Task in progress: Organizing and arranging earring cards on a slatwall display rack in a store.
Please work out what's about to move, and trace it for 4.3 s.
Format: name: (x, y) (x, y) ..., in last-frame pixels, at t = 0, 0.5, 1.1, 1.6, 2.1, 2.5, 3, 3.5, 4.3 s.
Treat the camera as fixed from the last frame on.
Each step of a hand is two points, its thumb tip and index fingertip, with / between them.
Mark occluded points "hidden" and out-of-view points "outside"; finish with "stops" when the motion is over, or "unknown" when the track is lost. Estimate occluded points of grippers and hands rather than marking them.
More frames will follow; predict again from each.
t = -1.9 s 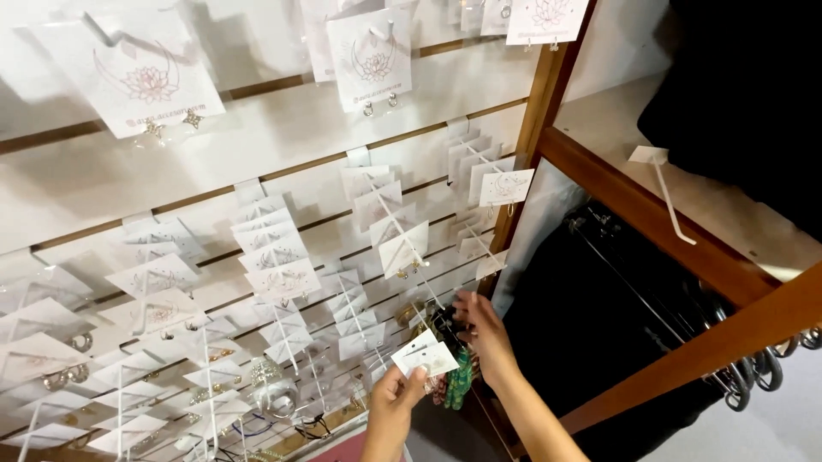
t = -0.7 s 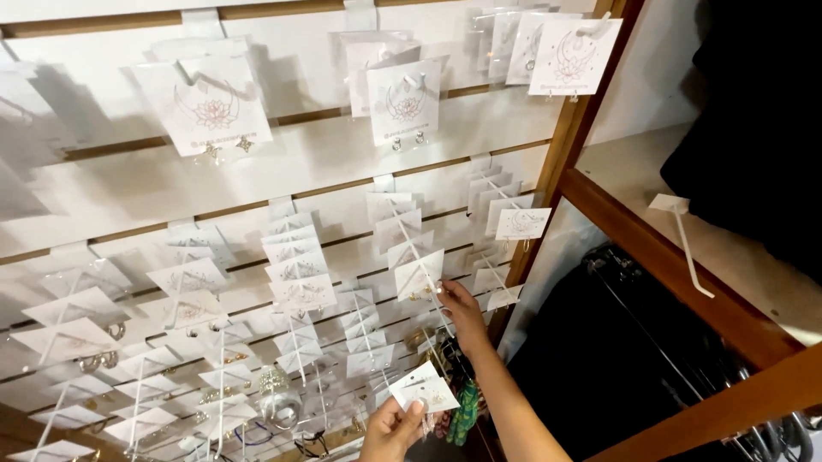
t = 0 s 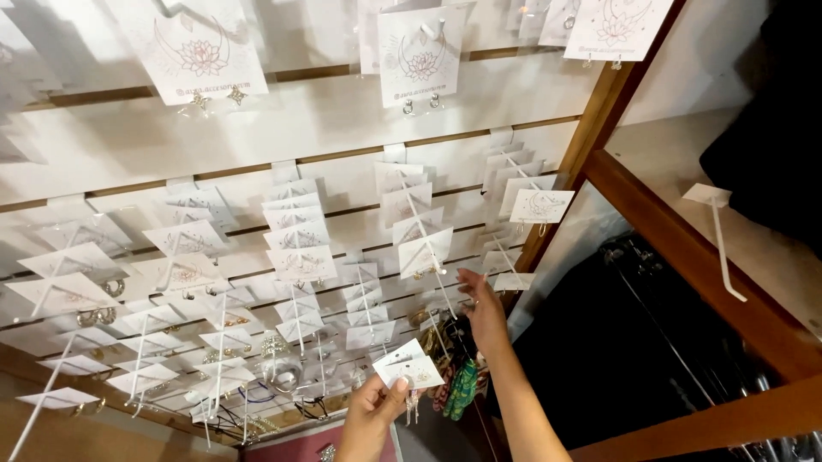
bunch of white earring cards: (407, 367) (405, 366) (410, 370) (403, 369) (414, 379) (413, 384) (417, 382) (418, 383) (411, 388)
left hand: (402, 382)/(408, 371) (400, 379)/(405, 367) (404, 382)/(405, 385) (399, 385)/(405, 371) (410, 393)/(415, 377) (409, 397)/(417, 383) (413, 395)/(421, 390) (413, 395)/(422, 386) (406, 400)/(415, 391)
right hand: (483, 277)/(461, 271) (443, 265)/(447, 258) (446, 275)/(445, 272) (477, 287)/(454, 284) (458, 311)/(451, 298) (458, 313)/(451, 304) (457, 312)/(450, 302) (447, 285)/(446, 275) (451, 265)/(449, 255)

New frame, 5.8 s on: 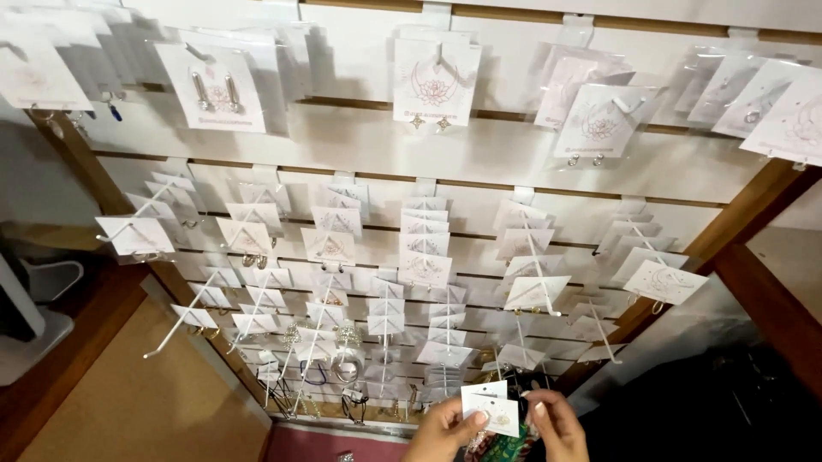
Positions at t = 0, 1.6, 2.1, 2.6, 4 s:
bunch of white earring cards: (489, 408) (499, 428) (479, 446) (471, 447) (473, 404)
left hand: (486, 414)/(490, 404) (482, 428)/(495, 425) (456, 441)/(475, 448) (458, 452)/(475, 453) (476, 402)/(484, 397)
right hand: (538, 402)/(526, 398) (509, 429)/(512, 425) (487, 450)/(495, 447) (474, 450)/(487, 443) (539, 323)/(542, 315)

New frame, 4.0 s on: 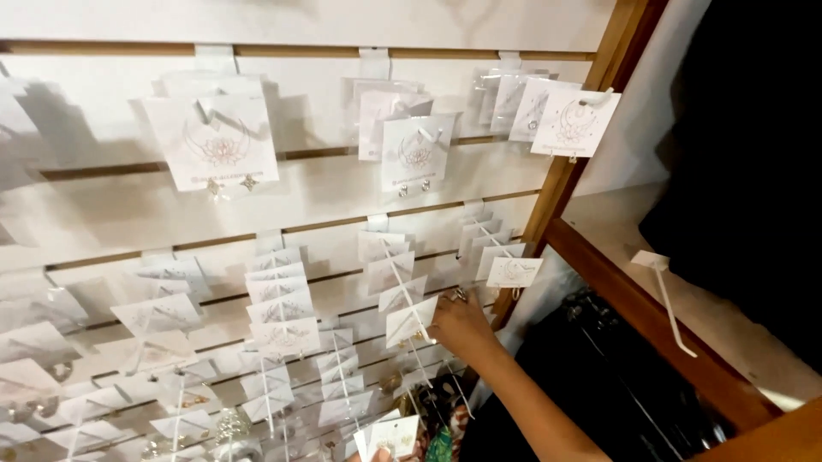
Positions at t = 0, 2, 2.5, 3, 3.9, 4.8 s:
single white earring card: (419, 375) (419, 375) (419, 375) (417, 353) stops
right hand: (430, 328)/(431, 318) (417, 315)/(423, 312) (413, 327)/(426, 321) (434, 358)/(424, 347) (422, 345)/(424, 345) (424, 326)/(423, 321)

